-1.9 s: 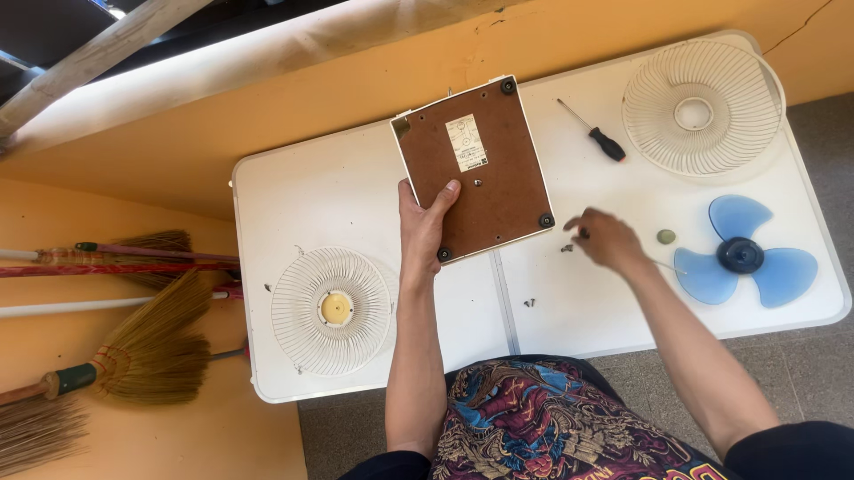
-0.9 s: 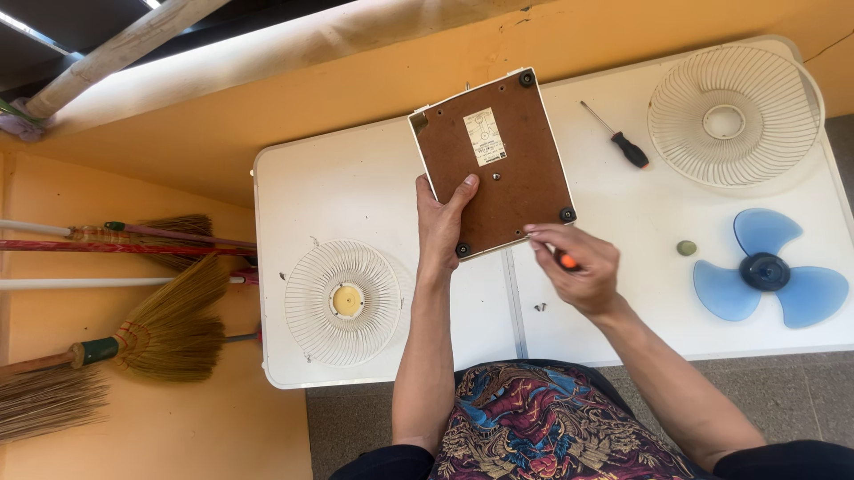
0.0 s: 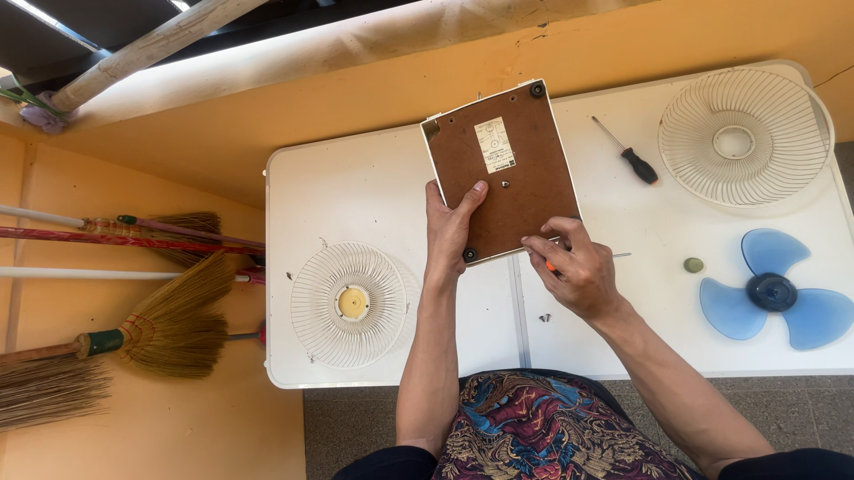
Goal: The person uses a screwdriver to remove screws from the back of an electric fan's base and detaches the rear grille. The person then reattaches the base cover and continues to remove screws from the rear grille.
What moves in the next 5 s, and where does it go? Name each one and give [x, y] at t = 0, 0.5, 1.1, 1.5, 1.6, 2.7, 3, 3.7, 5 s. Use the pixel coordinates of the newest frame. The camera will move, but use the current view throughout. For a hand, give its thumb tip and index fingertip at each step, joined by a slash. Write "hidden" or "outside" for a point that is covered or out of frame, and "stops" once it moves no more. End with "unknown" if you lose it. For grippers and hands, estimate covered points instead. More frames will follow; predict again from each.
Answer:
orange and black screwdriver: [566, 265] [616, 238] [600, 239] [554, 254] [551, 253] [542, 257] [544, 250] [538, 258] [535, 251]
right hand: [530, 250]/[527, 241] [629, 252]/[664, 224] [596, 252]/[631, 221] [558, 286]/[555, 255] [553, 297]/[550, 255] [553, 291]/[530, 262] [560, 281]/[565, 252] [560, 282]/[533, 260] [564, 287]/[546, 248]

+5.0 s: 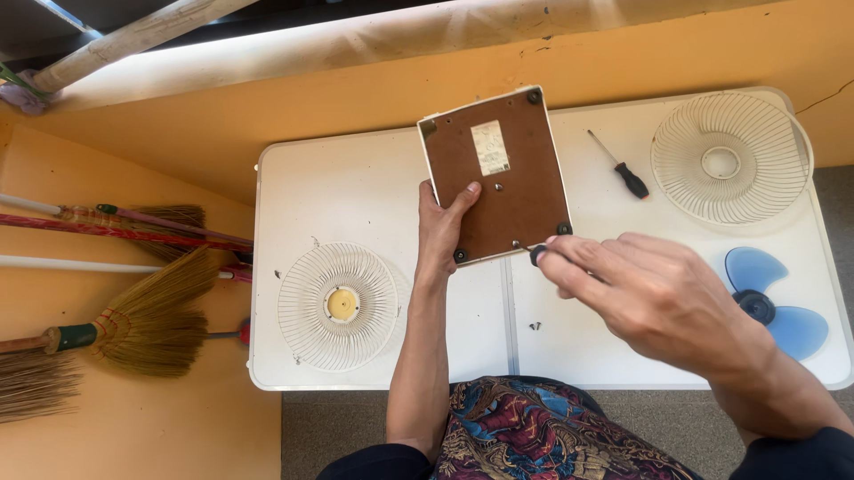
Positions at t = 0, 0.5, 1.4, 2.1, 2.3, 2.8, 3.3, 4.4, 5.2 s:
fan base with brown bottom panel: [495, 176] [495, 175] [502, 178] [503, 181] [502, 180] [503, 183] [503, 183] [508, 190] [499, 180]
orange and black screwdriver: [540, 255] [547, 252] hidden [609, 248] [694, 216] [623, 301] [640, 181] [555, 112] [637, 58]
small metal screw: [594, 274] [594, 274] [594, 274] [594, 274] [594, 274] [582, 272] [615, 169] [531, 111] [522, 102]
right hand: [568, 291]/[551, 252] [543, 295]/[533, 253] [537, 280]/[524, 238] [630, 256]/[647, 234] [654, 221]/[659, 211] [583, 277]/[584, 273] [614, 179]/[615, 169] [533, 116]/[536, 115] [651, 48]/[684, 26]

